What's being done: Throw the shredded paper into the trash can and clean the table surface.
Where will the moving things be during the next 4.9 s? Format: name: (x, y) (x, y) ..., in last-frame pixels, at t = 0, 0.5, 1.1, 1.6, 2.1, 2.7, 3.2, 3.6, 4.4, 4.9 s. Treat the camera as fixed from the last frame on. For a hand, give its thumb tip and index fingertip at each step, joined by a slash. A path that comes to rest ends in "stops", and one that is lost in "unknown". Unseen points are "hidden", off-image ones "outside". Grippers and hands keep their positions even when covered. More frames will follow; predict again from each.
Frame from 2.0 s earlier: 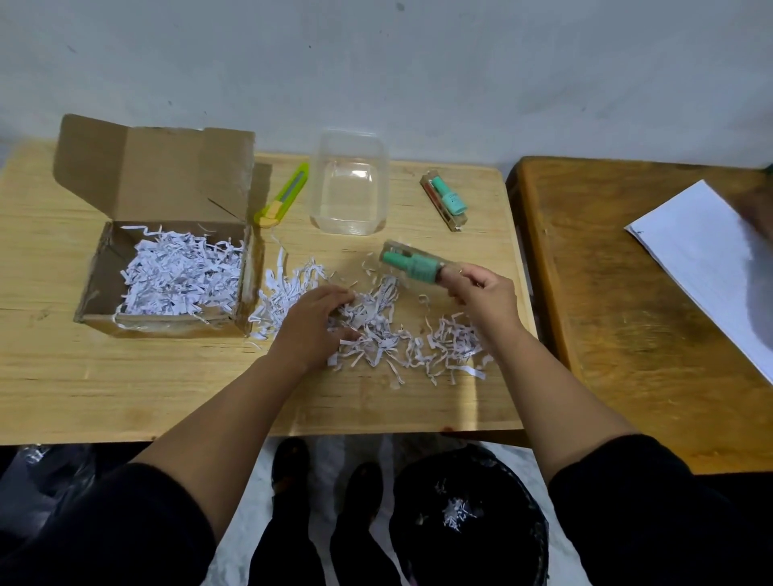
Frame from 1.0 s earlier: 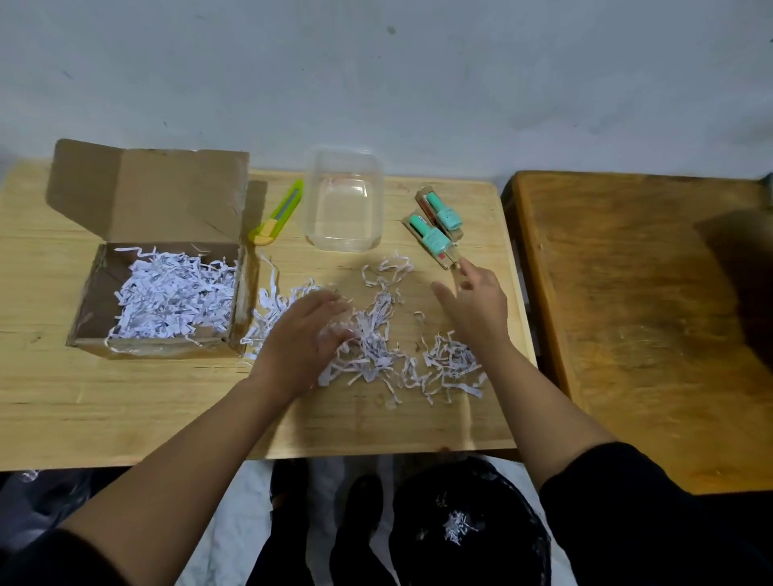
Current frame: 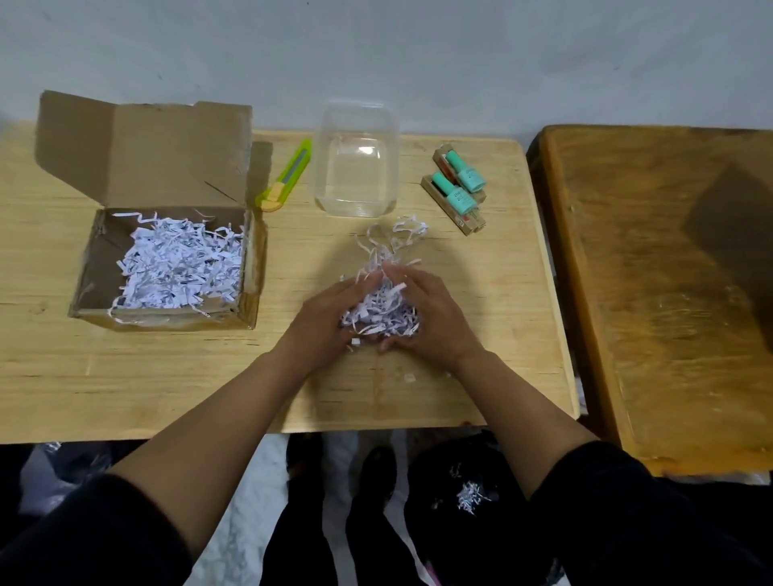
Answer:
pile of shredded white paper: (382, 309) (404, 286) (584, 370) (540, 513) (464, 499) stops
few white paper scraps: (399, 236) (399, 236) (399, 236) (399, 236) (399, 236) (399, 236) (399, 236) (399, 236) (377, 248) (379, 333)
left hand: (377, 325)/(373, 267) (388, 294)/(398, 263) (596, 450)/(649, 426) outside/(601, 570) outside/(590, 547) outside (425, 333)/(413, 275) (369, 323)/(342, 278) (368, 320)/(340, 276) (366, 322)/(348, 280)
right hand: (372, 344)/(388, 267) (394, 309)/(409, 268) (583, 470)/(641, 416) outside outside outside (487, 381)/(538, 330) (422, 361)/(462, 295) (368, 267)/(360, 229) (395, 337)/(385, 323)

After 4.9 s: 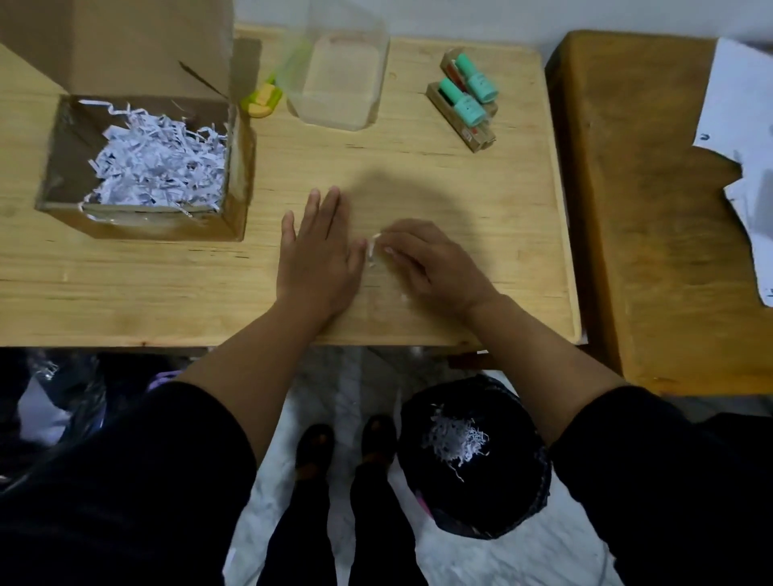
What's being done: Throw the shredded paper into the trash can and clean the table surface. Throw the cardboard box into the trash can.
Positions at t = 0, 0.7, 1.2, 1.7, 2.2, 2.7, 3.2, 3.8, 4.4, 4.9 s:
few white paper scraps: (374, 246) (416, 275) (417, 261) (466, 275) (552, 401) hidden hidden hidden hidden hidden
left hand: (361, 238)/(342, 193) (399, 284)/(408, 250) (390, 268)/(381, 233) (404, 276)/(389, 232) (412, 294)/(402, 251) (413, 293)/(404, 247) (415, 293)/(406, 248) (448, 327)/(437, 277) (499, 250)/(475, 196) outside
right hand: (392, 251)/(381, 239) (402, 289)/(413, 235) (416, 275)/(411, 277) (472, 280)/(467, 270) (554, 407)/(548, 394) (506, 335)/(507, 321) (483, 318)/(474, 314) (557, 481)/(570, 476) (646, 370)/(724, 313) outside

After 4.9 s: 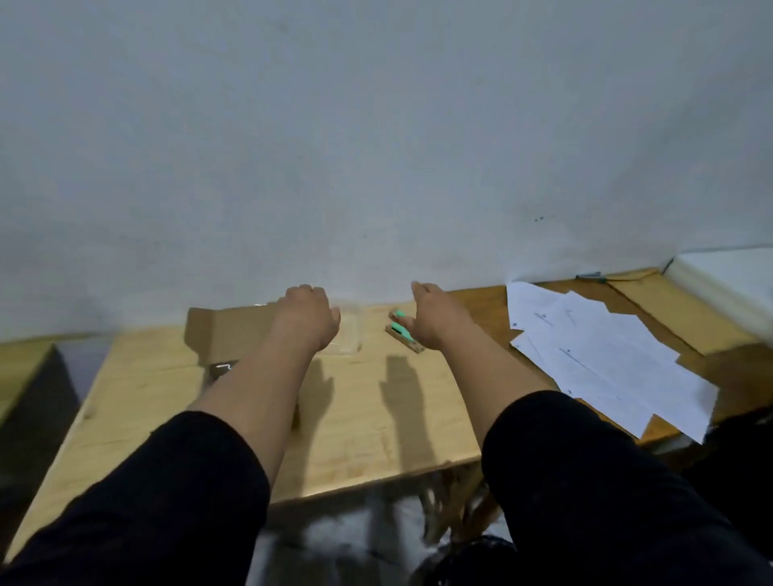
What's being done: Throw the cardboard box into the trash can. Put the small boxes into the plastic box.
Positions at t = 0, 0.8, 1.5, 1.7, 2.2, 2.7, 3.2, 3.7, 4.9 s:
open cardboard box with shredded paper: (236, 344) (268, 383) (264, 343) (290, 305) (467, 336) (582, 559) outside outside hidden
left hand: (333, 303)/(314, 295) (241, 427)/(201, 382) (245, 394)/(193, 343) (263, 357)/(217, 300) (424, 393)/(408, 310) outside/(529, 504) outside/(527, 560) (550, 554)/(548, 526) (413, 254)/(394, 230)
right hand: (401, 312)/(415, 277) (265, 422)/(306, 366) (272, 390)/(303, 343) (292, 357)/(328, 313) (447, 406)/(514, 375) outside outside outside/(613, 582) (448, 274)/(468, 236)

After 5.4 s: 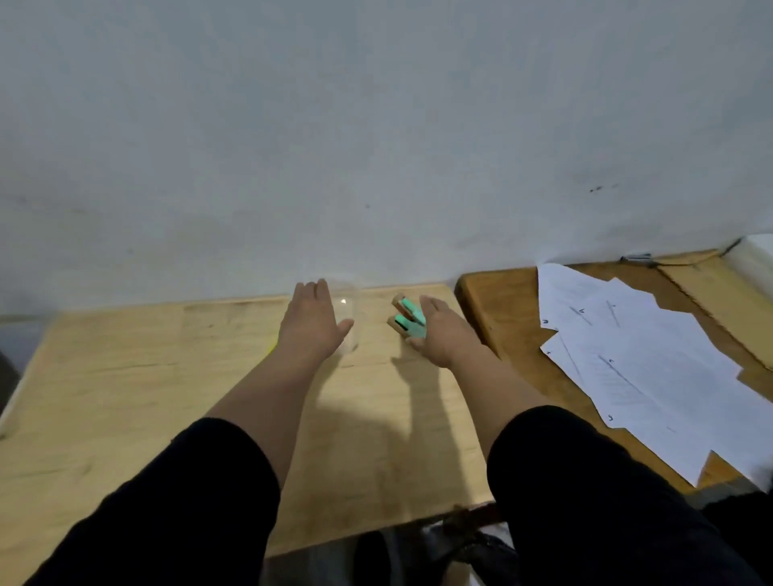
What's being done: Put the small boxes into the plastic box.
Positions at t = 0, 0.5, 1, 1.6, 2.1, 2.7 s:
small box with mint green bottle: (407, 326) (407, 326) (405, 324) (357, 306) (339, 313) (344, 313)
small box with mint green bottle: (409, 308) (409, 308) (408, 310) (362, 287) (343, 298) (349, 296)
clear plastic box: (343, 317) (326, 323) (329, 323) (335, 324) (344, 319) (345, 321)
left hand: (352, 315)/(318, 275) (348, 345)/(298, 306) (356, 341)/(305, 307) (348, 341)/(311, 306) (346, 339)/(311, 305) (341, 332)/(312, 303)
right hand: (406, 335)/(423, 291) (409, 347)/(414, 299) (402, 332)/(418, 299) (347, 313)/(373, 282) (334, 315)/(356, 291) (356, 312)/(366, 297)

